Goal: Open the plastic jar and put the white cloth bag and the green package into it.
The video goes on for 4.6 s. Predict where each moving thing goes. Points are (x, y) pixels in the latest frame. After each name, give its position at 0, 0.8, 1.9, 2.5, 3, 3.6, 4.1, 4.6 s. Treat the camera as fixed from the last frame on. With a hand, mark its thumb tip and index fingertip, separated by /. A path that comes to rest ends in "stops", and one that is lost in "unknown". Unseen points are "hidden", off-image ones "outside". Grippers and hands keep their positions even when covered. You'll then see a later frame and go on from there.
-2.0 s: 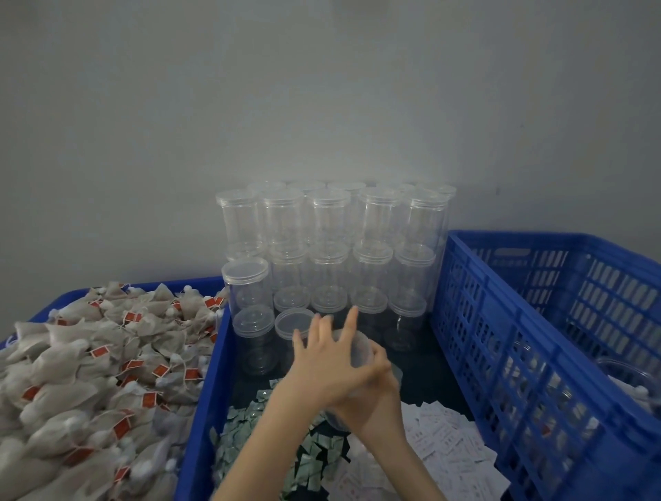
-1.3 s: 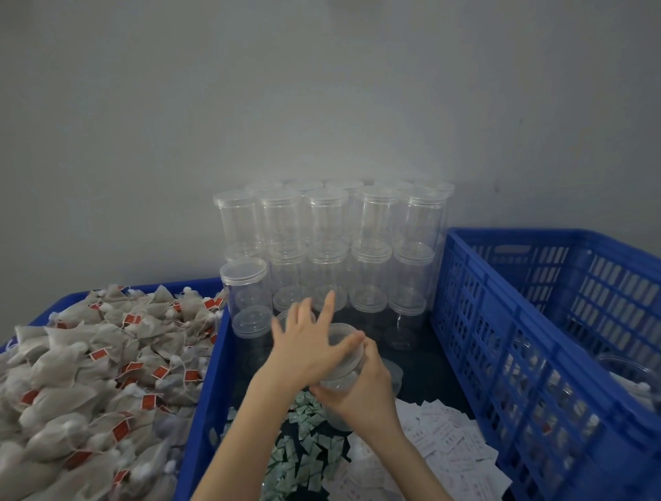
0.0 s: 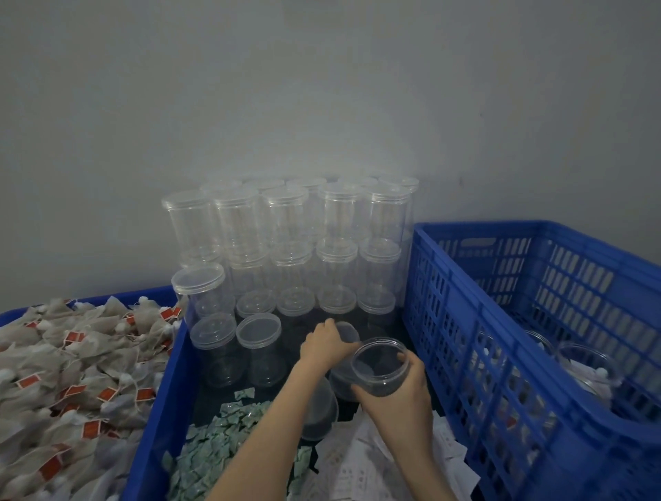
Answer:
clear plastic jar: (378, 380) (351, 375) (176, 426) (164, 431) (174, 426) (168, 432) (181, 431) (190, 427)
translucent round jar lid: (344, 335) hidden (321, 368) stops
white cloth bag with red tag: hidden hidden hidden hidden hidden (22, 346) (171, 409) hidden
left hand: (362, 344)/(330, 322) (323, 339)/(321, 334) (139, 385)/(131, 391) (144, 337)/(154, 336) (75, 359)/(86, 343) (26, 330)/(28, 314) (189, 400)/(198, 393) (168, 415)/(167, 428)
right hand: (345, 385)/(395, 349) (316, 387)/(362, 339) (136, 460)/(185, 379) (120, 467)/(172, 389) (133, 461)/(181, 386) (126, 469)/(177, 387) (139, 465)/(184, 384) (154, 461)/(200, 381)

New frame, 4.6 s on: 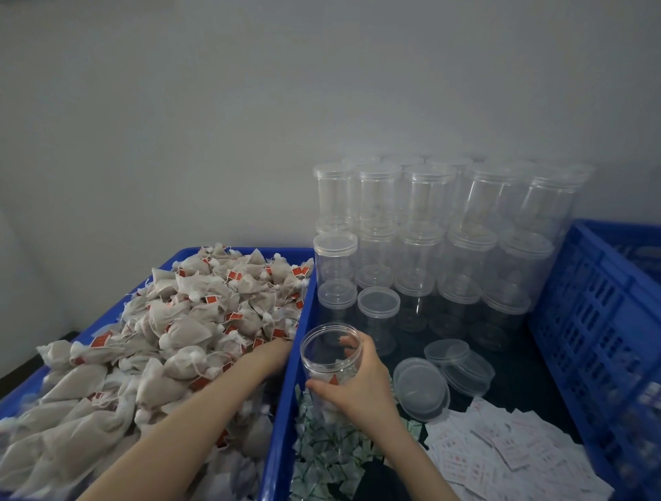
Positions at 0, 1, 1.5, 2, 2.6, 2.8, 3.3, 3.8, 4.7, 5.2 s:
clear plastic jar: (332, 369) (330, 370) (335, 370) (341, 371) (337, 369) (338, 370) (342, 369) (346, 370) (340, 372) (361, 381)
white cloth bag with red tag: hidden hidden hidden hidden (323, 298) (343, 352) hidden hidden hidden hidden
left hand: (298, 355)/(296, 365) (326, 300)/(328, 294) (298, 322)/(308, 303) (292, 321)/(293, 325) (326, 287)/(326, 279) (343, 345)/(347, 340) (287, 330)/(292, 323) (276, 335)/(275, 334) (337, 313)/(341, 312) (371, 371)/(375, 381)
right hand: (305, 386)/(339, 332) (303, 390)/(335, 339) (306, 388)/(342, 336) (315, 389)/(351, 337) (311, 387)/(346, 335) (311, 384)/(341, 336) (315, 386)/(351, 334) (319, 390)/(354, 338) (313, 389)/(348, 339) (328, 396)/(363, 345)

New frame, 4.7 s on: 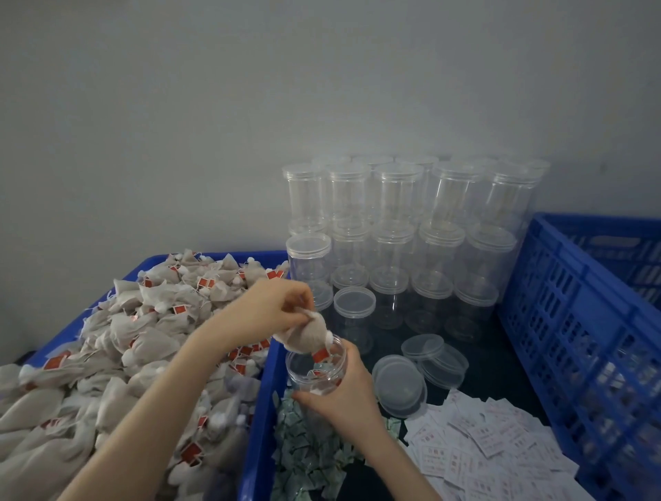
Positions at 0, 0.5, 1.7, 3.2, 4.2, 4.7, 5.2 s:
clear plastic jar: (316, 376) (338, 384) (404, 384) (512, 381) (490, 382) (477, 373) (463, 357)
white printed paper slip: hidden hidden hidden hidden (493, 382) (476, 371) (461, 352)
left hand: (311, 317)/(315, 315) (348, 372)/(353, 383) (333, 361)/(327, 361) (483, 438)/(485, 407) (489, 357)/(498, 364) (476, 383)/(460, 312) (466, 377)/(452, 304)
right hand: (289, 396)/(324, 342) (305, 401)/(339, 347) (374, 399)/(410, 352) (476, 383)/(528, 347) (453, 390)/(500, 345) (450, 390)/(491, 330) (443, 388)/(459, 290)

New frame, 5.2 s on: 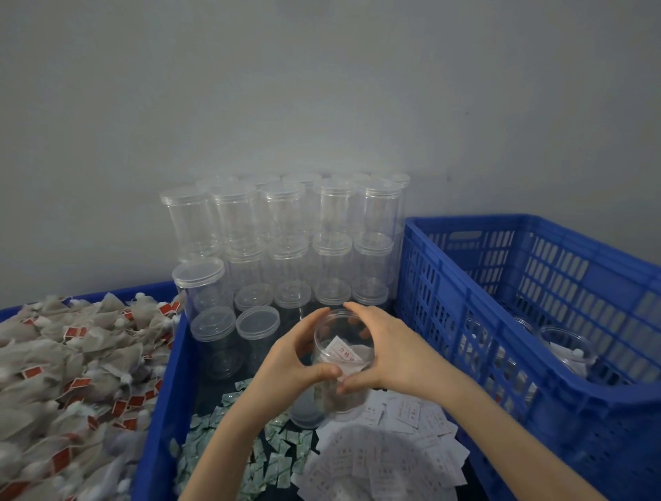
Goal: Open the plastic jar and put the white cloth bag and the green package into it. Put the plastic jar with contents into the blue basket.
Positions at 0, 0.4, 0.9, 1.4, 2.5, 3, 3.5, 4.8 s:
clear plastic jar: (344, 357) (443, 234) (571, 307) (600, 335) hidden hidden hidden hidden
clear plastic jar: (259, 346) (259, 346) (259, 346) (259, 346) (259, 346) (259, 346) (259, 346) (297, 333)
translucent round jar lid: (257, 321) (257, 321) (257, 321) (257, 321) (257, 321) (257, 321) (257, 321) (291, 302)
left hand: (346, 376)/(332, 311) (325, 352)/(334, 333) (357, 410)/(366, 405) (372, 420)/(380, 418) (387, 423)/(396, 419) (388, 413)/(397, 409) (361, 400)/(373, 395) (292, 330)/(291, 288)
right hand: (325, 391)/(339, 296) (430, 233)/(456, 181) (553, 306)/(592, 283) (575, 315)/(625, 292) (626, 391)/(629, 348) unknown

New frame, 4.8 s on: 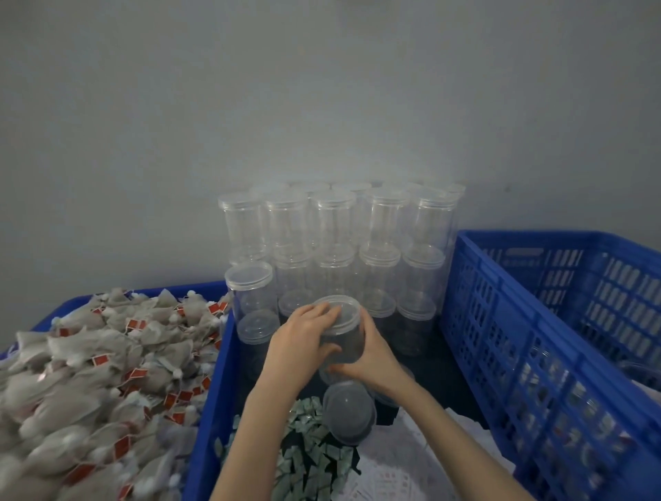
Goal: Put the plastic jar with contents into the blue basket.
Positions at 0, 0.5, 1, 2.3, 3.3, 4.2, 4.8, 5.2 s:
clear plastic jar: (340, 344) (343, 369) (356, 370) (353, 387) (345, 387) (356, 378) (352, 385) (351, 385)
translucent round jar lid: (337, 312) (345, 328) (357, 331) (354, 357) (346, 353) (355, 349) stops
left hand: (338, 341)/(339, 298) (367, 344)/(370, 302) (385, 360)/(368, 289) (353, 401)/(377, 329) (374, 365)/(347, 323) (345, 376)/(357, 309) (385, 338)/(351, 294) (384, 358)/(354, 332)
right hand: (325, 368)/(346, 310) (321, 387)/(337, 324) (321, 374)/(354, 319) (321, 406)/(355, 340) (319, 410)/(353, 344) (329, 399)/(368, 337) (329, 394)/(371, 338) (331, 397)/(372, 341)

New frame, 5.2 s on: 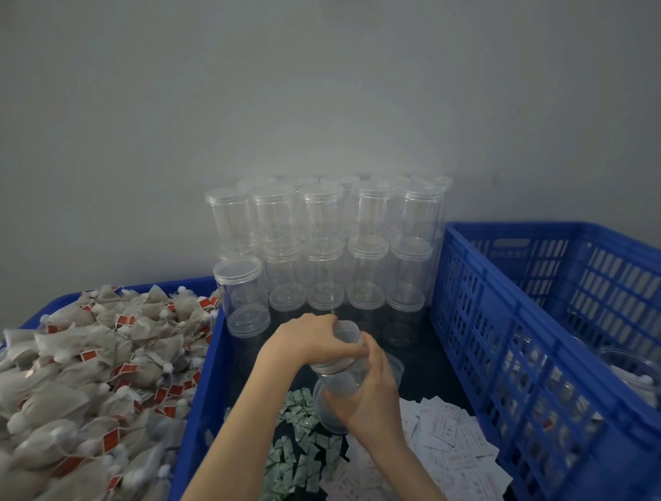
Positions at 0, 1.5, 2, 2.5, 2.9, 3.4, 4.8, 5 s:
clear plastic jar: (339, 375) (351, 367) (376, 358) (362, 356) (274, 372) (238, 392) stops
translucent round jar lid: (337, 341) (343, 309) (337, 349) (333, 357) (329, 365) stops
left hand: (370, 348)/(342, 324) (368, 319)/(343, 303) (351, 361)/(330, 339) (347, 350)/(337, 344) (225, 318)/(220, 332) (178, 359)/(179, 346) (202, 389)/(202, 389) (195, 376)/(196, 376)
right hand: (318, 387)/(359, 332) (330, 384)/(373, 332) (347, 382)/(391, 327) (332, 385)/(374, 322) (241, 413)/(285, 333) (205, 435)/(247, 350) (205, 438)/(246, 355) (211, 437)/(250, 355)

